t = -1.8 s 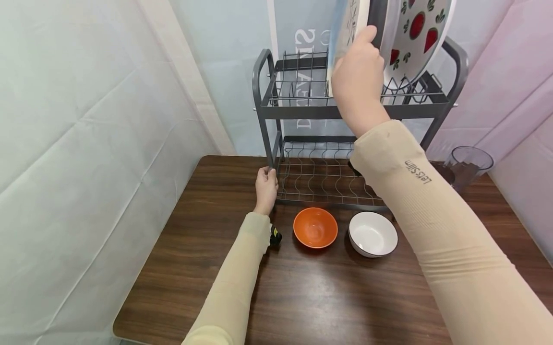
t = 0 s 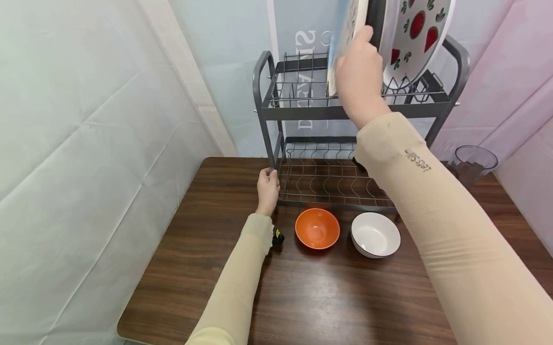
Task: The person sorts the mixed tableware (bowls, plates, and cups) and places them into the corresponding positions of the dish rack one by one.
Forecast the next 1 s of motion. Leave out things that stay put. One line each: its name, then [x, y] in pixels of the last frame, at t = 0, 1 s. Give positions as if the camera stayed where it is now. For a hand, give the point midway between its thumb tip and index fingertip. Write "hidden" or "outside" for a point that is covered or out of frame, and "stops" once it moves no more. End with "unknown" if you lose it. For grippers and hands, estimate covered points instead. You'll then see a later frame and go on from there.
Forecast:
blue and cream floral plate: [347, 34] [342, 20]

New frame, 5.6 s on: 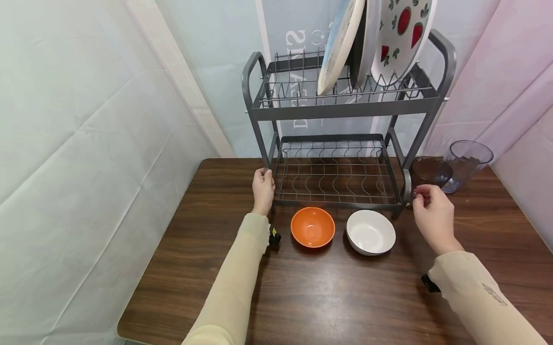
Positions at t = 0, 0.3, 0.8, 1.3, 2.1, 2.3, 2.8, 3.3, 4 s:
dark smoky translucent cup: [429, 174] [429, 174] [432, 177] [430, 176] [423, 174] [421, 175] [429, 176] [439, 172] [415, 169]
right hand: [427, 191] [432, 198] [437, 192] [432, 187] [424, 191] [425, 191] [436, 192] [448, 187] [433, 183]

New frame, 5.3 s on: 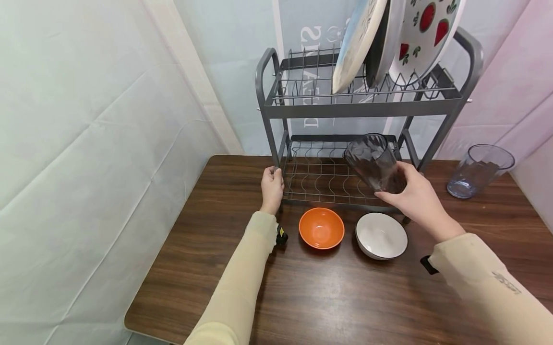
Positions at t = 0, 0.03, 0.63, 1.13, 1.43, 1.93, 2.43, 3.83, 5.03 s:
dark smoky translucent cup: [373, 162] [372, 161] [368, 153] [363, 148] [360, 147] [363, 142] [357, 147] [336, 151] [340, 148]
right hand: [391, 178] [391, 177] [387, 166] [387, 156] [384, 150] [386, 140] [375, 134] [337, 132] [377, 142]

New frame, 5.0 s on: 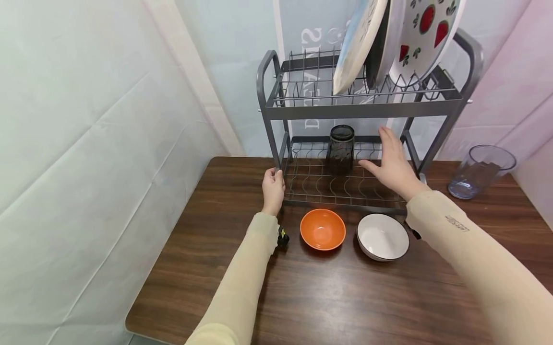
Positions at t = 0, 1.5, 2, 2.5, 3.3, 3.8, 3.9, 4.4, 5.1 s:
clear blue-tinted cup: [480, 172] [480, 172] [480, 172] [480, 172] [480, 169] [480, 171] [481, 171] [485, 169] [510, 152]
right hand: [377, 143] [504, 170] [506, 172] [497, 165] [482, 176] [480, 179] [481, 179] [486, 178] [512, 161]

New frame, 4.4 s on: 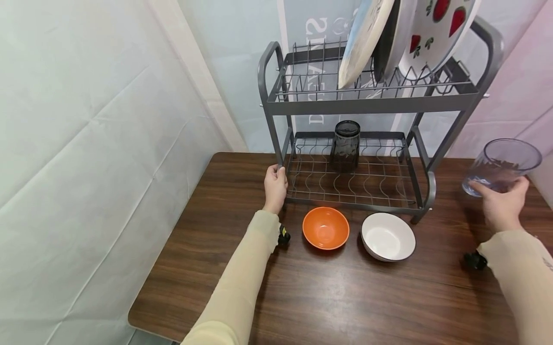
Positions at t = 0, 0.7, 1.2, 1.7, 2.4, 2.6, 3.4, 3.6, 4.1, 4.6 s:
clear blue-tinted cup: [500, 168] [529, 151] [527, 156] [473, 169] [394, 160] [384, 160] [391, 149] [393, 150] [394, 149] [388, 148]
right hand: [500, 177] [530, 159] [524, 160] [459, 171] [407, 169] [402, 166] [415, 157] [415, 158] [417, 160] [410, 155]

